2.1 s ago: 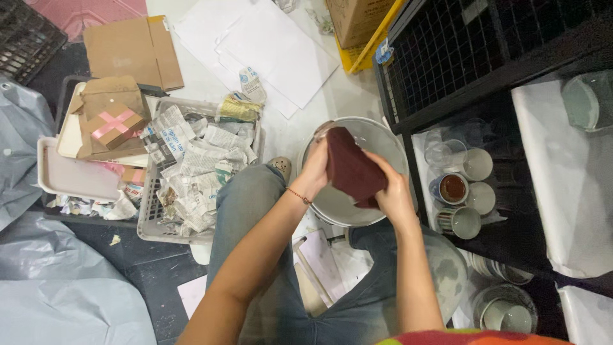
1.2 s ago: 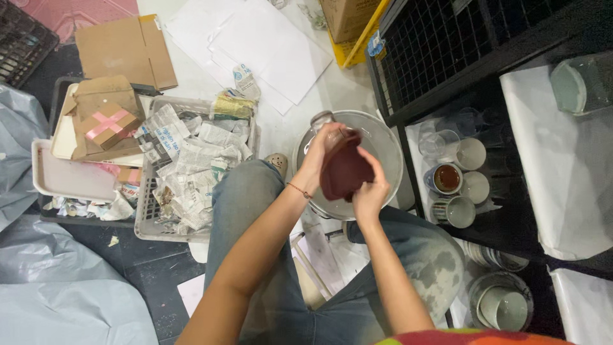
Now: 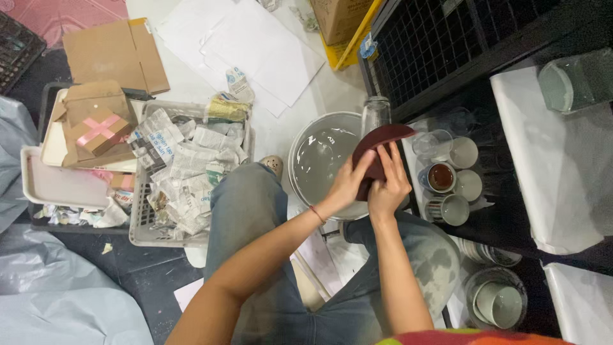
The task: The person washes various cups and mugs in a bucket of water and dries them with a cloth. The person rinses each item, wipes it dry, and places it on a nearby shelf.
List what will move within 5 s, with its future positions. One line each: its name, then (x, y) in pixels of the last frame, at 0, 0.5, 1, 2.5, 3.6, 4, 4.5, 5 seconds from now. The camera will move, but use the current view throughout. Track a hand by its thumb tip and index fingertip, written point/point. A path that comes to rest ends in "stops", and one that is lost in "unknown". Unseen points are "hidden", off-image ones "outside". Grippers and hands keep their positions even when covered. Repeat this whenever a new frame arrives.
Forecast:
tall clear glass: (376, 132) (369, 133) (358, 128) (360, 165) (342, 157) (341, 157) (345, 156) (342, 166)
maroon cloth: (377, 153) (377, 161) (359, 165) (360, 166) (399, 205) (348, 170) (343, 173) (347, 187)
left hand: (367, 157)/(361, 151) (362, 145)/(355, 150) (355, 134)/(368, 143) (359, 170)/(353, 158) (330, 138)/(352, 154) (342, 145)/(352, 153) (349, 147)/(351, 147) (333, 138)/(340, 132)
right hand: (386, 176)/(382, 146) (383, 170)/(391, 141) (368, 187)/(369, 158) (374, 136)/(364, 133) (427, 217)/(439, 214) (324, 204)/(335, 164) (339, 193)/(341, 150) (356, 190)/(340, 148)

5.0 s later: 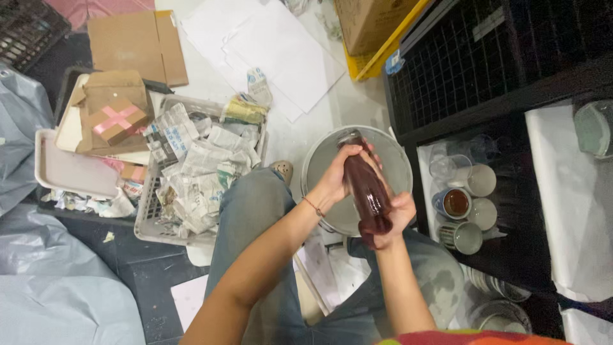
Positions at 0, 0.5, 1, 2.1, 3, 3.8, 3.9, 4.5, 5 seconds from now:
tall clear glass: (364, 174) (358, 158) (361, 170) (352, 160) (352, 156) (467, 198) (497, 222) outside outside
maroon cloth: (369, 196) (361, 170) (357, 174) (351, 169) (443, 184) (440, 223) (466, 242) (592, 301) (610, 296)
left hand: (359, 146)/(366, 140) (343, 132)/(354, 137) (357, 150)/(363, 151) (344, 137)/(348, 139) (334, 127)/(345, 133) (434, 184)/(410, 132) (436, 219)/(484, 186) outside outside
right hand: (379, 201)/(365, 157) (357, 190)/(369, 170) (357, 186)/(352, 166) (347, 199)/(353, 169) (476, 202)/(475, 171) (455, 210)/(469, 205) (475, 222)/(487, 219) (604, 293)/outside outside

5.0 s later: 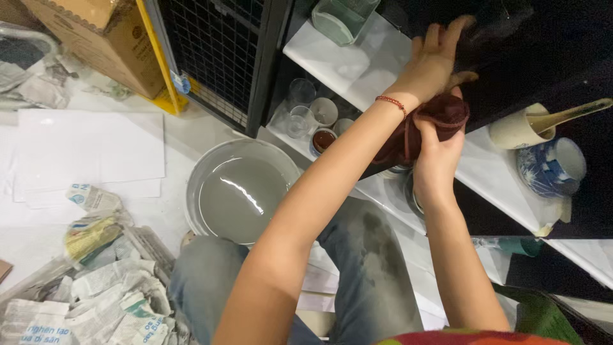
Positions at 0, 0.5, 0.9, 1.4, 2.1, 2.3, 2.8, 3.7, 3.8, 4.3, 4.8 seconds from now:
tall clear glass: (484, 38) (473, 44) (468, 67) (468, 67) (468, 67) (468, 67) hidden hidden hidden hidden hidden
maroon cloth: (426, 127) (416, 135) (405, 233) (407, 271) (293, 260) (258, 214) (241, 199) (176, 206) (182, 211) (189, 205) (172, 239)
left hand: (471, 77)/(469, 17) (456, 67)/(450, 21) (392, 235)/(404, 209) (392, 278)/(408, 258) (305, 267)/(318, 243) (272, 222)/(263, 215) (246, 187)/(244, 183) (169, 211)/(162, 191) (168, 210)/(169, 199) (177, 193)/(167, 186) (308, 210)/(309, 201)
right hand: (419, 114)/(450, 87) (413, 125)/(452, 100) (414, 227)/(411, 202) (351, 290)/(368, 233) (296, 226)/(280, 219) (264, 194)/(267, 190) (254, 209)/(268, 201) (214, 201)/(208, 181) (209, 208)/(201, 182) (211, 212)/(209, 173) (344, 241)/(329, 227)

